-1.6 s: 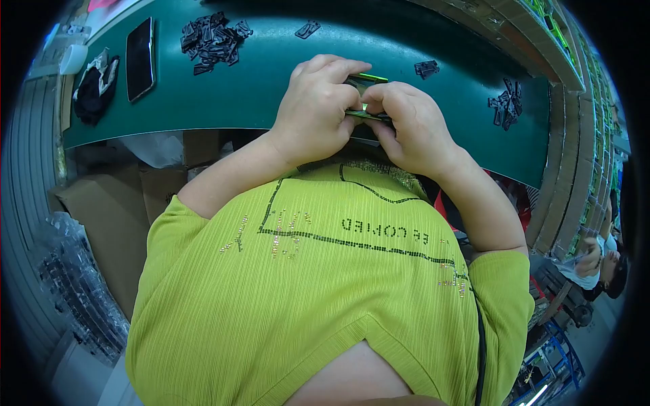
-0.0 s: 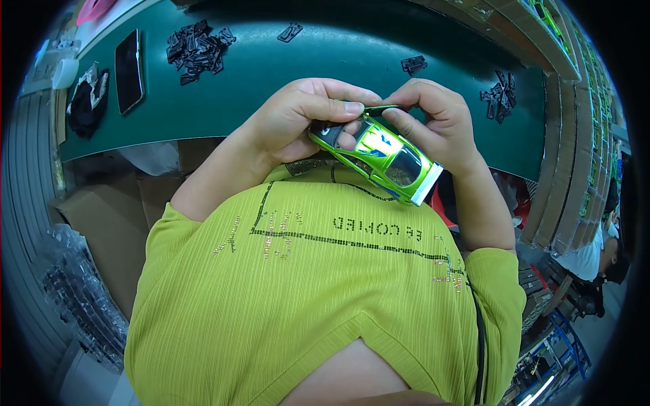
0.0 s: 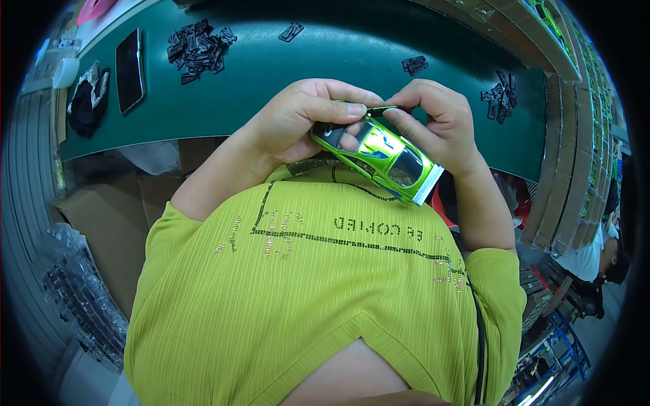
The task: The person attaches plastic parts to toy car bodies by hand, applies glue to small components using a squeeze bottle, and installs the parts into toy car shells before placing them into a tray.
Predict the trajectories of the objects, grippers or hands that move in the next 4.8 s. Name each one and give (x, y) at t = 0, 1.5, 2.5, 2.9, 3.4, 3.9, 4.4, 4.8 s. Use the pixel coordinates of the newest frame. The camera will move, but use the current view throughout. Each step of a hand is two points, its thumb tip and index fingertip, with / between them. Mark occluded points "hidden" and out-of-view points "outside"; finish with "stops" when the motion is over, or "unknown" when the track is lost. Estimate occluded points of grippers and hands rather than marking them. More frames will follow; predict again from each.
green toy car shell: (378, 155) (371, 156) (354, 75) (355, 75) (374, 75) (365, 66) stops
left hand: (359, 106)/(382, 104) (352, 104)/(374, 98) (313, 42)/(323, 43) (318, 42)/(321, 36) (328, 43)/(338, 36) (316, 40)/(324, 37) (319, 47)/(328, 41) (324, 49)/(331, 44)
right hand: (389, 115)/(389, 108) (393, 113)/(392, 107) (420, 89)/(413, 81) (356, 126)/(355, 107) (366, 102)/(350, 121) (374, 101)/(360, 105) (368, 119)/(379, 118) (362, 109)/(367, 107)

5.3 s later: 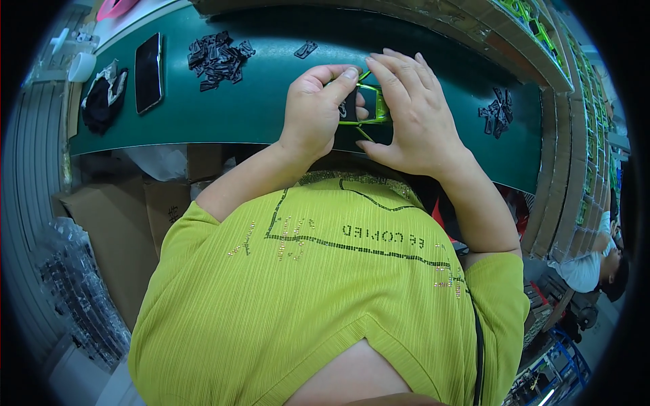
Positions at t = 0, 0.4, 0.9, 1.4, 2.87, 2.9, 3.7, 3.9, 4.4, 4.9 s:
green toy car shell: (374, 105) (367, 118) (381, 165) (383, 176) (374, 96) (374, 96) (368, 87) (374, 92) (376, 97) (376, 91)
left hand: (353, 70)/(358, 70) (341, 73)/(351, 78) (362, 104)/(378, 113) (372, 113)/(385, 117) (327, 62)/(334, 63) (328, 62)/(335, 63) (323, 61)/(328, 63) (330, 64)/(335, 67) (340, 72)/(344, 74) (340, 67)/(344, 67)
right hand: (369, 130)/(371, 62) (389, 103)/(385, 73) (403, 121)/(396, 114) (402, 136)/(402, 124) (374, 125)/(360, 150) (373, 127)/(360, 150) (367, 141)/(375, 128) (373, 135)/(381, 132) (367, 136)/(372, 131) (369, 123)/(372, 123)

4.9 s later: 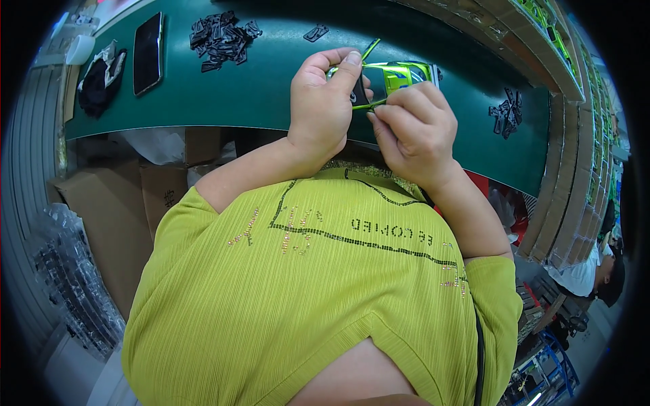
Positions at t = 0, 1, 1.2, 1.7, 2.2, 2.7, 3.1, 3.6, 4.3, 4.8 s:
green toy car shell: (388, 81) (398, 82) (430, 55) outside hidden hidden hidden hidden hidden hidden
green toy car shell: hidden outside outside outside hidden hidden hidden (368, 68) (376, 104) (374, 99)
small black plastic door panel: (435, 76) (435, 76) (435, 76) (435, 76) (435, 76) (434, 78) (448, 82) (452, 71) (412, 61) (382, 94)
left hand: (352, 54)/(356, 54) (364, 38)/(369, 37) outside outside outside outside unknown
right hand: (379, 114)/(383, 114) (426, 114)/(430, 63) (464, 99)/(473, 39) unknown

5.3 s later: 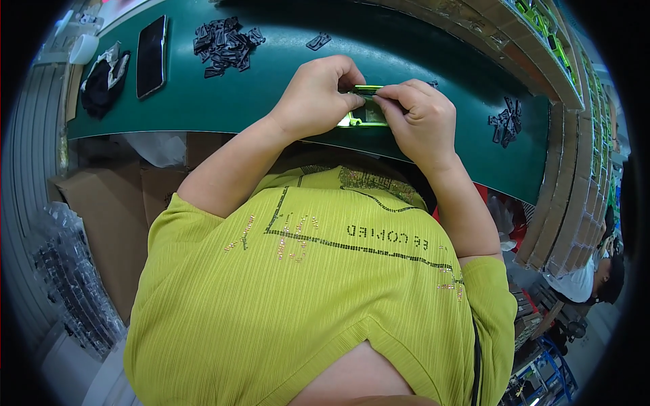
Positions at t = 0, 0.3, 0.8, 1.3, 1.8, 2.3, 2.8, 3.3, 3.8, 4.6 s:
small black plastic door panel: (319, 41) (319, 41) (319, 41) (319, 41) (340, 44) (365, 108) (357, 109) (354, 111) (357, 114) hidden
left hand: (360, 101)/(356, 86) (363, 96)/(359, 86) (359, 95)/(360, 83) (362, 124)/(358, 75) (357, 129)/(361, 84) (349, 117)/(362, 80) (347, 116)/(359, 79) (346, 113)/(362, 76) (349, 119)/(351, 107) (353, 119)/(357, 112)
right hand: (382, 99)/(382, 95) (382, 100)/(384, 96) (385, 99)/(392, 99) (364, 62)/(377, 66) (346, 52)/(359, 44) (382, 114)/(384, 106) (384, 119)/(375, 110) (382, 118)/(371, 109) (384, 115)/(369, 110) (373, 122)/(359, 88)

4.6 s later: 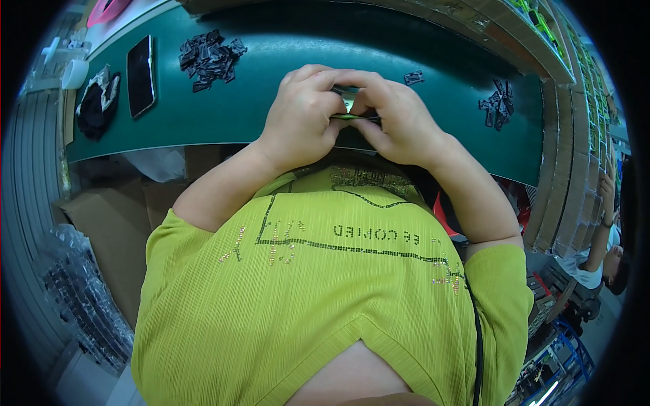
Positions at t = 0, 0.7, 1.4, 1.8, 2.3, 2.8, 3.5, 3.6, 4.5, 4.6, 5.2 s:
green toy car shell: (348, 103) (365, 91) (367, 151) (369, 153) (379, 153) (375, 129) (360, 78) (360, 79) (351, 60) (353, 58) (382, 80)
left hand: (341, 118)/(344, 110) (354, 105)/(351, 93) (355, 96)/(352, 114) (356, 95)/(348, 118) (371, 98)/(363, 121) (360, 76)/(357, 96) (325, 42)/(327, 47) (326, 43)/(326, 48) (333, 30)/(316, 41) (328, 28)/(316, 40) (351, 40)/(346, 60)
right hand: (361, 119)/(343, 86) (407, 97)/(402, 39) (385, 116)/(384, 105) (391, 117)/(392, 109) (385, 118)/(385, 112) (379, 95)/(375, 86) (357, 130)/(358, 104) (356, 130)/(359, 105) (342, 138)/(347, 95) (345, 136)/(350, 98) (372, 101)/(369, 120)

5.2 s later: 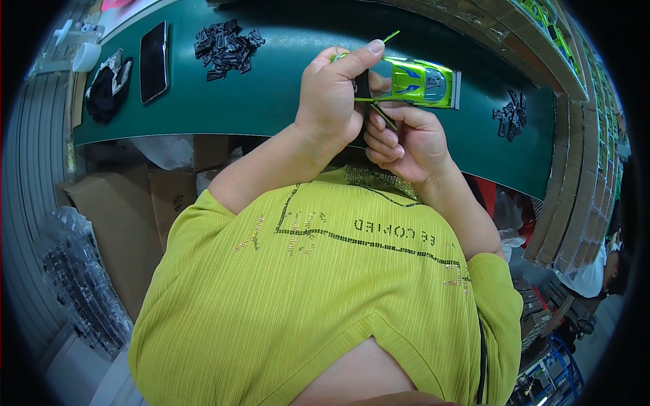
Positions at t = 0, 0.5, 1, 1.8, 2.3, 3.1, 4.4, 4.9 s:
green toy car shell: (400, 82) (392, 69) (385, 63) (380, 60) (397, 68) (409, 10) outside outside
left hand: (372, 40)/(365, 59) (356, 39)/(355, 53) (350, 38)/(353, 50) (346, 33)/(353, 45) (377, 28)/(373, 46) outside unknown
right hand: (388, 102)/(385, 121) (377, 110)/(385, 99) (376, 100)/(382, 100) (378, 112)/(389, 113) (396, 102)/(419, 32) (454, 29)/outside (380, 124)/(391, 131) (364, 123)/(377, 129)

